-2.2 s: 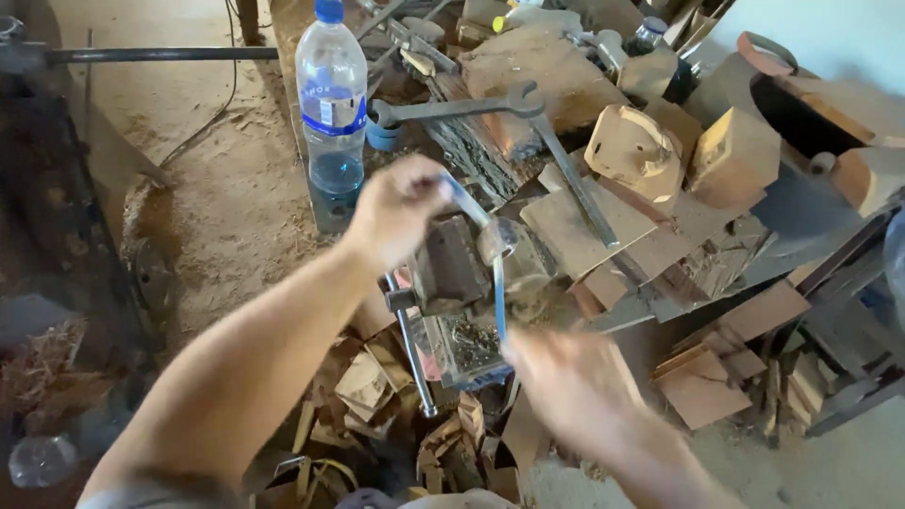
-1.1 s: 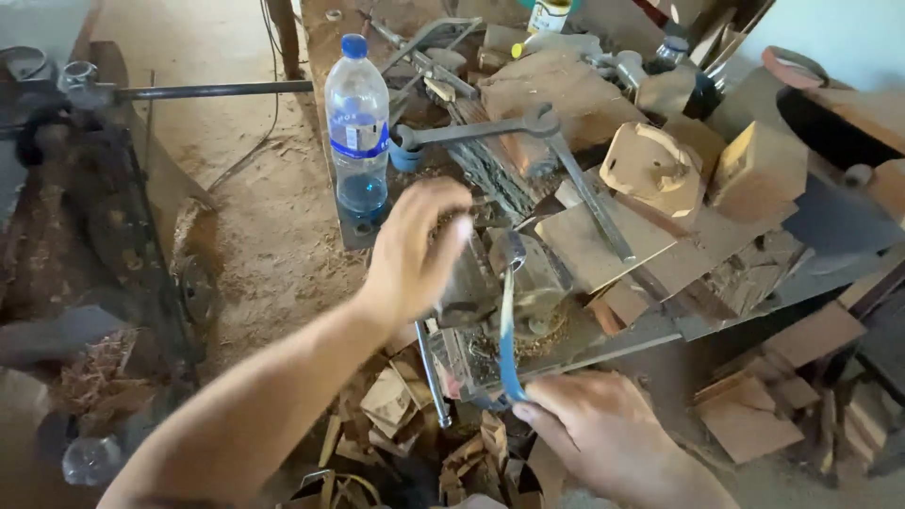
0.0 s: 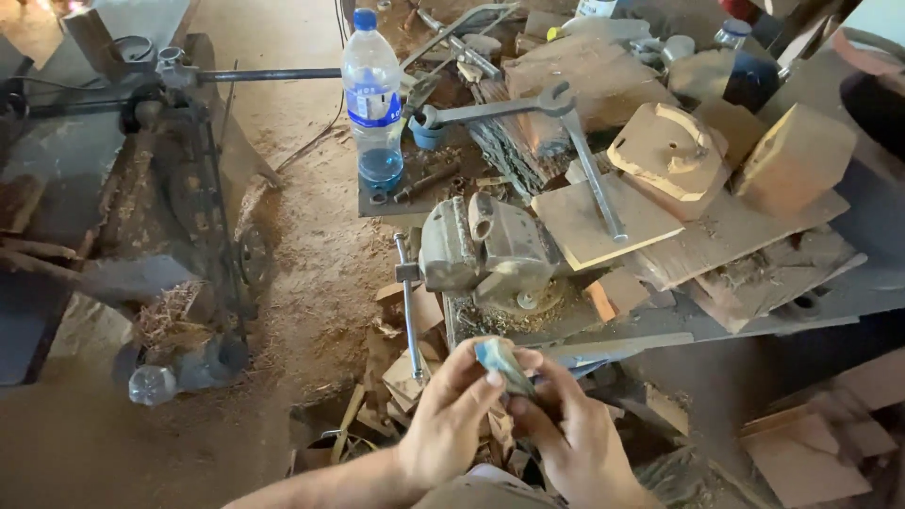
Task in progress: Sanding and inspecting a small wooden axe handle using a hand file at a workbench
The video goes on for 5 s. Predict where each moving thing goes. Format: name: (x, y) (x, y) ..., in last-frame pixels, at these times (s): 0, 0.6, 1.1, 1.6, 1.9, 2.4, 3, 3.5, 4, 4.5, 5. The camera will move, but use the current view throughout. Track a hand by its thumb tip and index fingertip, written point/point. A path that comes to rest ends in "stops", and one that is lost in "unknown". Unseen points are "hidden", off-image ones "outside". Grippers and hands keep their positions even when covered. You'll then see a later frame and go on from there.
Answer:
blue sandpaper strip: (505, 366) (482, 286) (478, 282) (480, 282) (479, 283) (468, 273) (477, 264) (480, 266) (476, 248) (480, 243) (472, 234)
left hand: (500, 375)/(525, 358) (465, 271)/(497, 280) (458, 248)/(493, 272) (465, 248)/(482, 270) (469, 250)/(492, 267) (463, 240)/(485, 264) (476, 310)/(471, 247) (487, 331)/(485, 250) (493, 329)/(480, 250) (475, 315)/(484, 250) (459, 164)/(467, 165)
right hand: (517, 400)/(522, 350) (491, 345)/(498, 275) (475, 321)/(486, 295) (463, 299)/(475, 263) (462, 289)/(472, 243) (465, 269)/(474, 231) (481, 253)/(489, 245) (485, 255)/(488, 243) (480, 251)/(482, 236) (471, 267)/(484, 257) (466, 251)/(476, 249)

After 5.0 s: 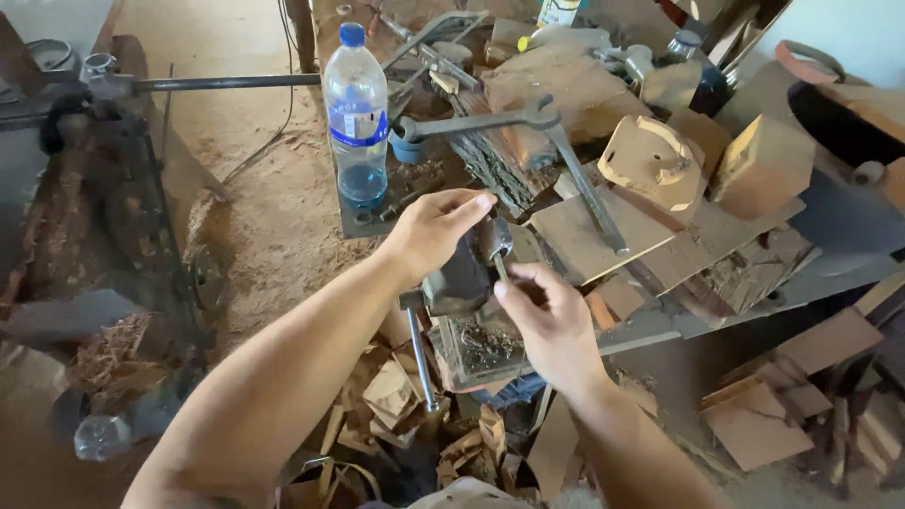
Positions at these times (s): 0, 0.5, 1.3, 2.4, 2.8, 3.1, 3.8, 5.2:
blue sandpaper strip: (501, 266) (492, 268) (486, 254) (497, 241) (491, 232) (491, 235) (501, 250) (489, 247)
left hand: (486, 195)/(486, 193) (467, 187)/(471, 198) (449, 188)/(444, 206) (483, 170)/(477, 183) (488, 170)/(479, 184) (489, 179)/(484, 190) (486, 180)/(479, 195) (476, 171)/(468, 189)
right hand: (500, 286)/(504, 280) (497, 303)/(502, 324) (511, 289)/(515, 317) (519, 281)/(537, 304) (520, 268)/(523, 291) (519, 274)/(530, 295) (520, 286)/(534, 314) (502, 293)/(513, 323)

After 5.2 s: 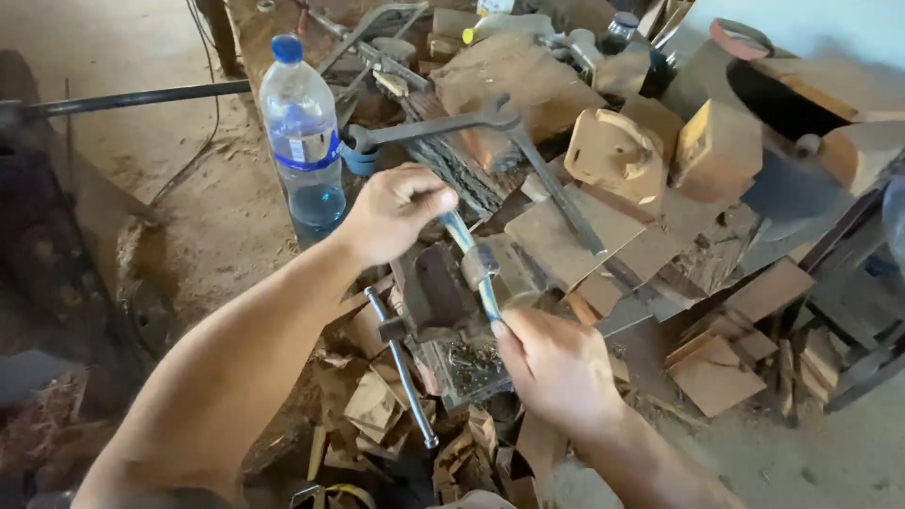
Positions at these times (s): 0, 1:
blue sandpaper strip: (482, 280) (486, 310)
left hand: (458, 199)/(449, 216) (465, 239)/(462, 259)
right hand: (504, 330)/(520, 360) (523, 364)/(532, 391)

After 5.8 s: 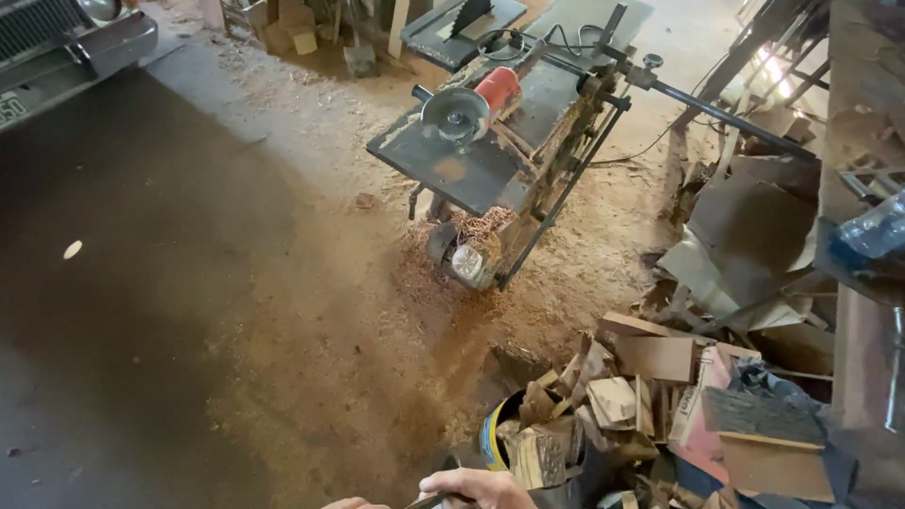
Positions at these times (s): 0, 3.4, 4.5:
left hand: outside/(404, 479) (747, 115)/(759, 114) outside

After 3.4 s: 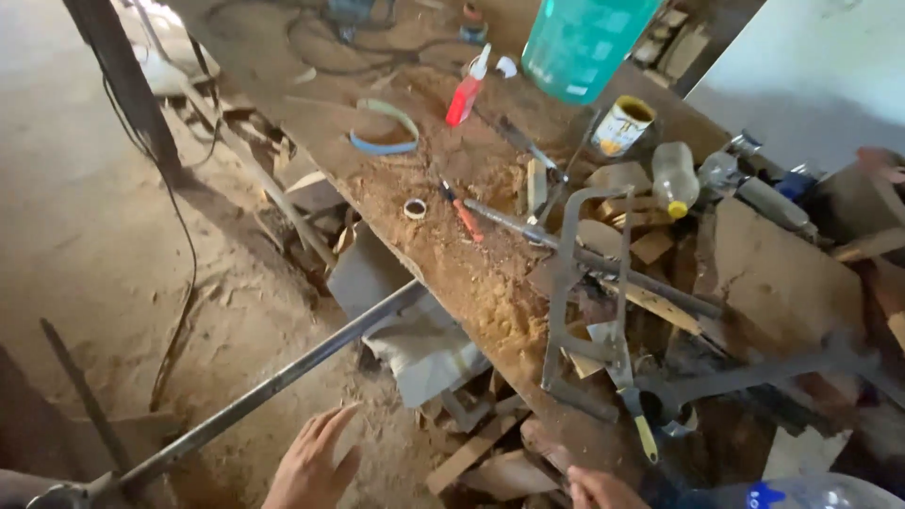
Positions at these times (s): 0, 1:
left hand: (359, 452)/(359, 410) (497, 243)/(485, 228)
right hand: (575, 480)/(574, 453) (573, 459)/(567, 449)

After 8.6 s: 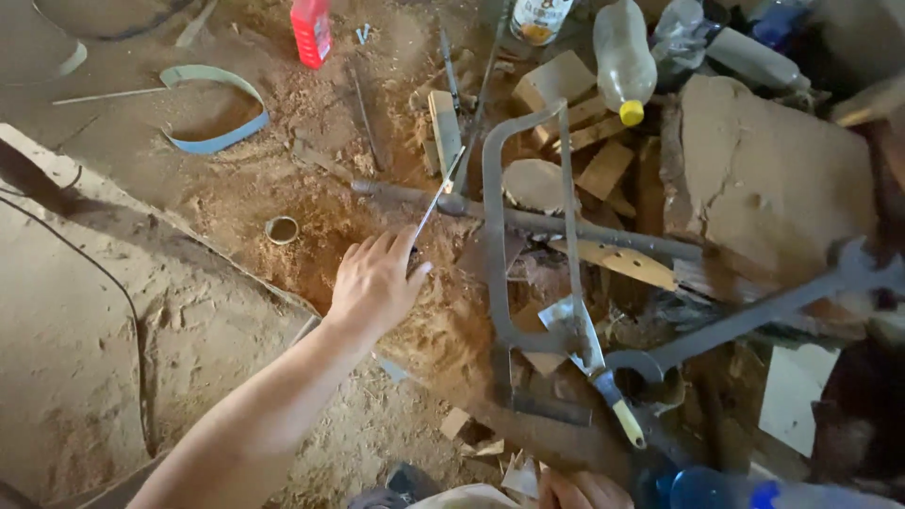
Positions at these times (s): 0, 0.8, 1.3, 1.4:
thin red-handled file: (426, 219) outside outside outside
left hand: (427, 260)/(415, 223) outside outside outside
right hand: (550, 488)/(548, 498) outside outside outside

